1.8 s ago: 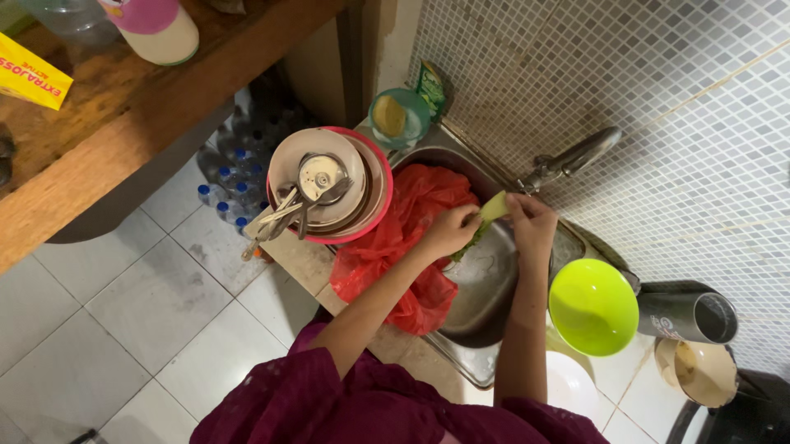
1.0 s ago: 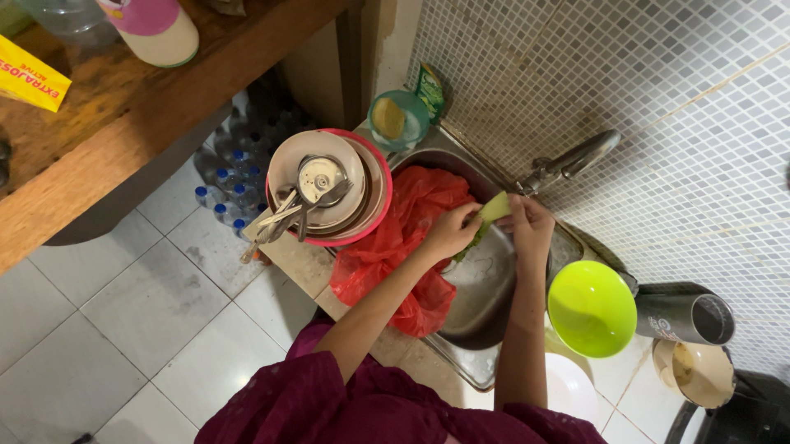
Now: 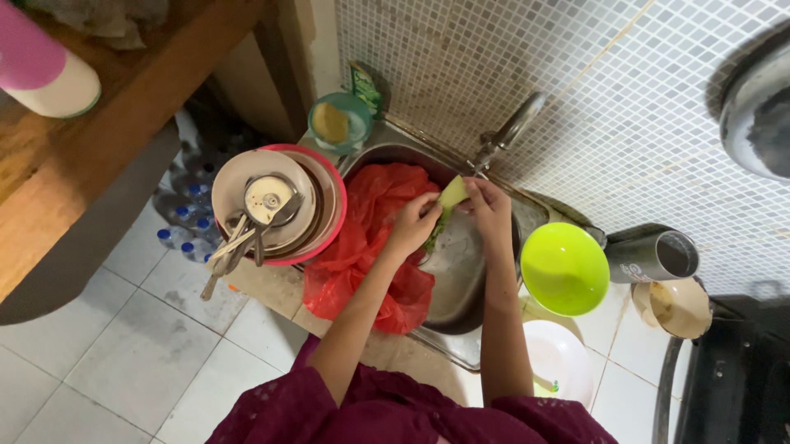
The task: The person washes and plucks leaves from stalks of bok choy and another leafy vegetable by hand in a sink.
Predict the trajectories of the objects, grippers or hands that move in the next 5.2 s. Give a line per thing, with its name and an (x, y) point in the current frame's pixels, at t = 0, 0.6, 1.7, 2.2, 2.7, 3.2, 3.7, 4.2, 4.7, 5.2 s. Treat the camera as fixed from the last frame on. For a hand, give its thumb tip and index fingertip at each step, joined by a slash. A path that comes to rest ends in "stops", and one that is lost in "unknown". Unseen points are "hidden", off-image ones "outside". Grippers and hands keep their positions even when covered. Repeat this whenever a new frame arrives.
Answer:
wilted bok choy leaf: (446, 203) (448, 205) (443, 205) (450, 196) (481, 191) (473, 189) (467, 188) (460, 180) (462, 180) (469, 189)
left hand: (441, 205)/(443, 197) (443, 210)/(445, 201) (437, 210)/(437, 200) (442, 194)/(443, 184) (455, 166)/(458, 148) (478, 181)/(486, 187) (472, 167)/(489, 161) (465, 154)/(480, 154) (466, 142)/(483, 140) (473, 156)/(488, 174)
right hand: (471, 184)/(464, 180) (468, 182)/(462, 182) (465, 179)/(457, 182) (462, 187)/(469, 183) (521, 204)/(520, 199) (478, 217)/(486, 216) (448, 215)/(451, 210) (450, 213)/(448, 211) (453, 214)/(450, 212) (454, 219)/(455, 216)

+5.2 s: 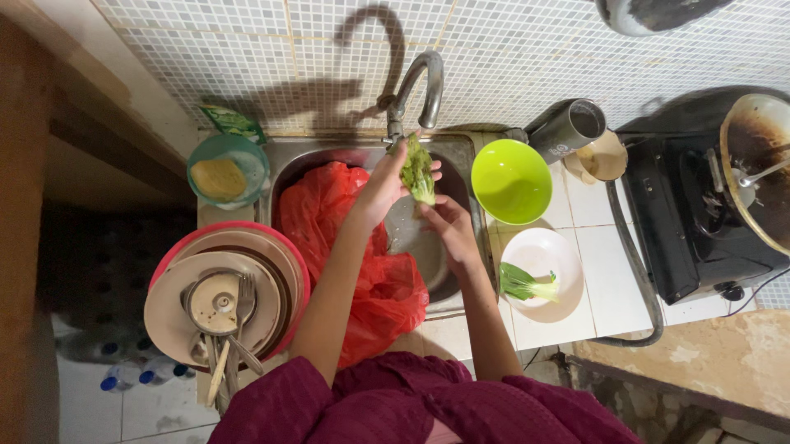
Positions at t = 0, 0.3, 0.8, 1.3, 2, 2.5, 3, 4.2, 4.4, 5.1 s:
wilted bok choy leaf: (418, 173) (401, 178) (400, 164) (407, 170) (405, 177) (396, 169) (402, 164) (402, 170) (400, 174) (509, 242)
left hand: (404, 142)/(425, 146) (381, 153)/(390, 139) (397, 182)/(403, 167) (402, 196)/(408, 185) (398, 174)/(395, 167) (395, 171)/(396, 165) (395, 165)/(398, 161) (395, 172)/(395, 163) (391, 172)/(397, 168) (488, 256)/(486, 239)
right hand: (425, 209)/(423, 204) (423, 204)/(419, 193) (415, 180)/(415, 168) (417, 172)/(419, 167) (416, 198)/(416, 185) (415, 196)/(419, 181) (418, 185)/(416, 183) (408, 195)/(415, 186) (419, 190)/(414, 186) (522, 261)/(523, 256)

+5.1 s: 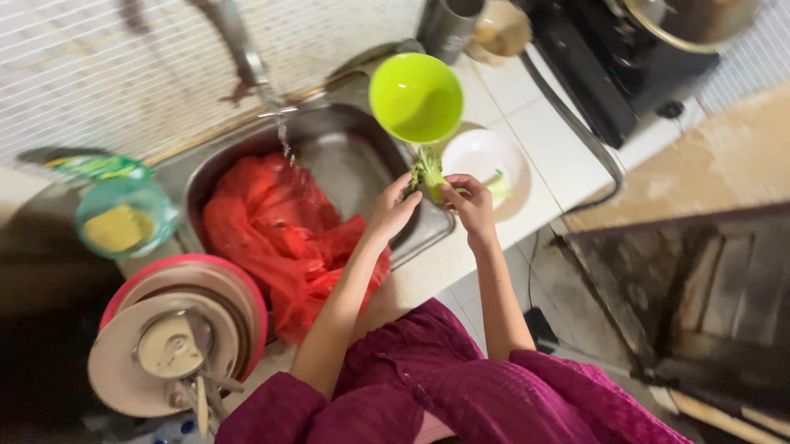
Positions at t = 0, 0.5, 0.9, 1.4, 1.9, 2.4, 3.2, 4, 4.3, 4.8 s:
wilted bok choy leaf: (428, 174) (492, 203) (492, 205) (477, 208) stops
broad green bok choy leaf: hidden hidden hidden hidden hidden hidden hidden (309, 275) (313, 269) (294, 167)
red plastic bag: (286, 241) (286, 241) (286, 241) (286, 241) (320, 251) (285, 270) (286, 271) (276, 269) (273, 267) (280, 261)
left hand: (415, 197)/(409, 180) (470, 213)/(455, 184) (460, 217)/(451, 191) (433, 215)/(428, 188) (321, 276)/(313, 257) (224, 235)/(219, 219) (247, 244)/(240, 231) (256, 245)/(257, 231) (252, 249)/(251, 232) (288, 188)/(280, 167)
right hand: (444, 187)/(446, 181) (504, 227)/(506, 214) (498, 233)/(500, 218) (447, 216)/(447, 202) (341, 272)/(337, 269) (286, 243)/(279, 215) (299, 292)/(295, 288) (311, 279)/(317, 261) (324, 271)/(330, 264) (301, 163)/(292, 149)

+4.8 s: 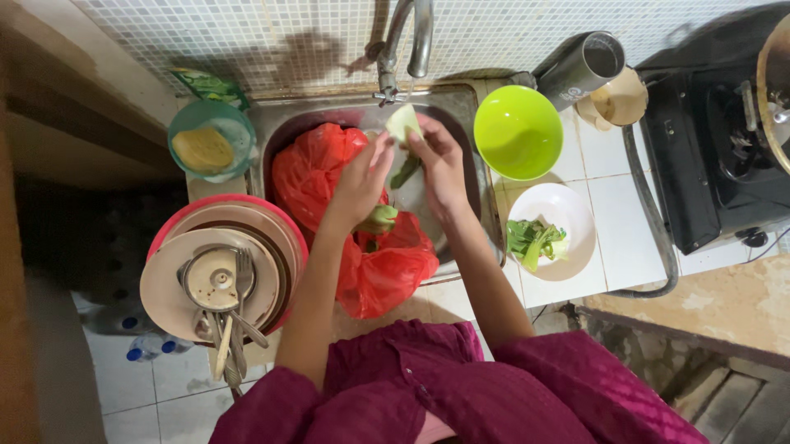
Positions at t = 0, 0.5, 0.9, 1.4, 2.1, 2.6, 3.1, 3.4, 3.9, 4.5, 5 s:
broad green bok choy leaf: (405, 138) (404, 127) (399, 130) (400, 132) (393, 129) (401, 103) (398, 83) (395, 86) (401, 99) (410, 104) (405, 105)
left hand: (392, 155)/(391, 132) (401, 119)/(403, 107) (398, 136)/(403, 111) (394, 138)/(390, 117) (389, 136)/(388, 113) (382, 134)/(369, 120) (400, 140)/(401, 121) (395, 143)/(393, 124) (390, 147)/(387, 127) (388, 149)/(384, 134) (387, 150)/(382, 138)
right hand: (413, 136)/(410, 121) (408, 116)/(417, 115) (416, 120)/(417, 99) (408, 134)/(412, 114) (414, 118)/(412, 107) (427, 117)/(429, 105) (413, 140)/(428, 105) (421, 129)/(420, 109) (413, 142)/(411, 123) (403, 146)/(402, 135) (406, 143)/(400, 136)

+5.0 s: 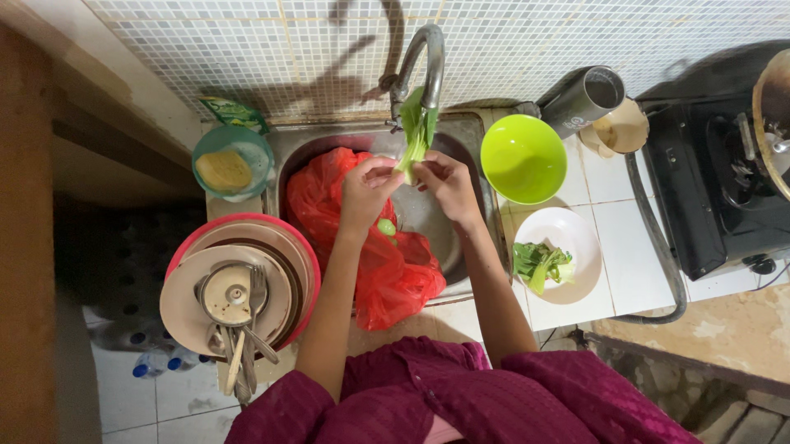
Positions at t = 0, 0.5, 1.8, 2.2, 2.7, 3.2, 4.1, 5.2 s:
broad green bok choy leaf: (417, 133) (416, 138) (415, 156) (408, 159) (405, 161) (408, 157) (408, 166) (420, 155)
left hand: (400, 175)/(395, 163) (393, 168)/(379, 142) (405, 173)/(408, 163) (398, 175)/(398, 160) (397, 177)/(400, 165) (401, 179)/(404, 166) (400, 183)/(396, 169) (399, 184)/(391, 170)
right hand: (418, 169)/(412, 161) (421, 153)/(410, 157) (449, 133)/(421, 145) (434, 137)/(413, 147) (418, 148)/(406, 149) (409, 163)/(408, 150) (422, 155)/(411, 158) (432, 145)/(424, 139)

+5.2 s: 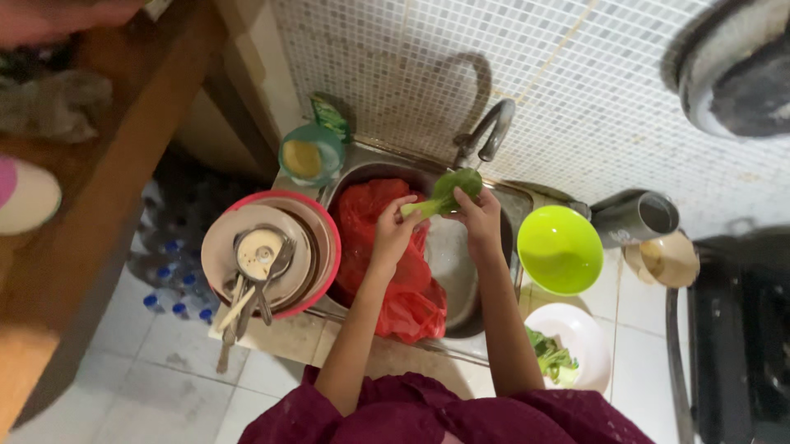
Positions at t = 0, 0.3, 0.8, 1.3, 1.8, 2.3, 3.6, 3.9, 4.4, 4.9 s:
broad green bok choy leaf: (446, 195) (454, 197) (454, 193) (457, 193) (467, 189) (473, 180) (591, 358) (557, 339) (537, 315) (537, 315)
red plastic bag: (386, 260) (386, 260) (386, 260) (386, 260) (386, 260) (386, 260) (386, 260) (386, 260) (372, 228) (382, 225)
left hand: (418, 212)/(417, 199) (423, 216)/(421, 200) (425, 213)/(420, 199) (434, 218)/(427, 205) (443, 213)/(441, 202) (440, 197)/(444, 192) (535, 370)/(537, 359) (529, 362)/(532, 350) (400, 267)/(393, 244) (390, 246)/(388, 216)
right hand: (459, 189)/(454, 182) (459, 195)/(458, 182) (465, 183)/(459, 179) (474, 186)/(467, 177) (453, 206)/(448, 203) (461, 198)/(457, 194) (578, 382)/(588, 376) (558, 370)/(567, 361) (430, 279)/(432, 268) (385, 248)/(392, 228)

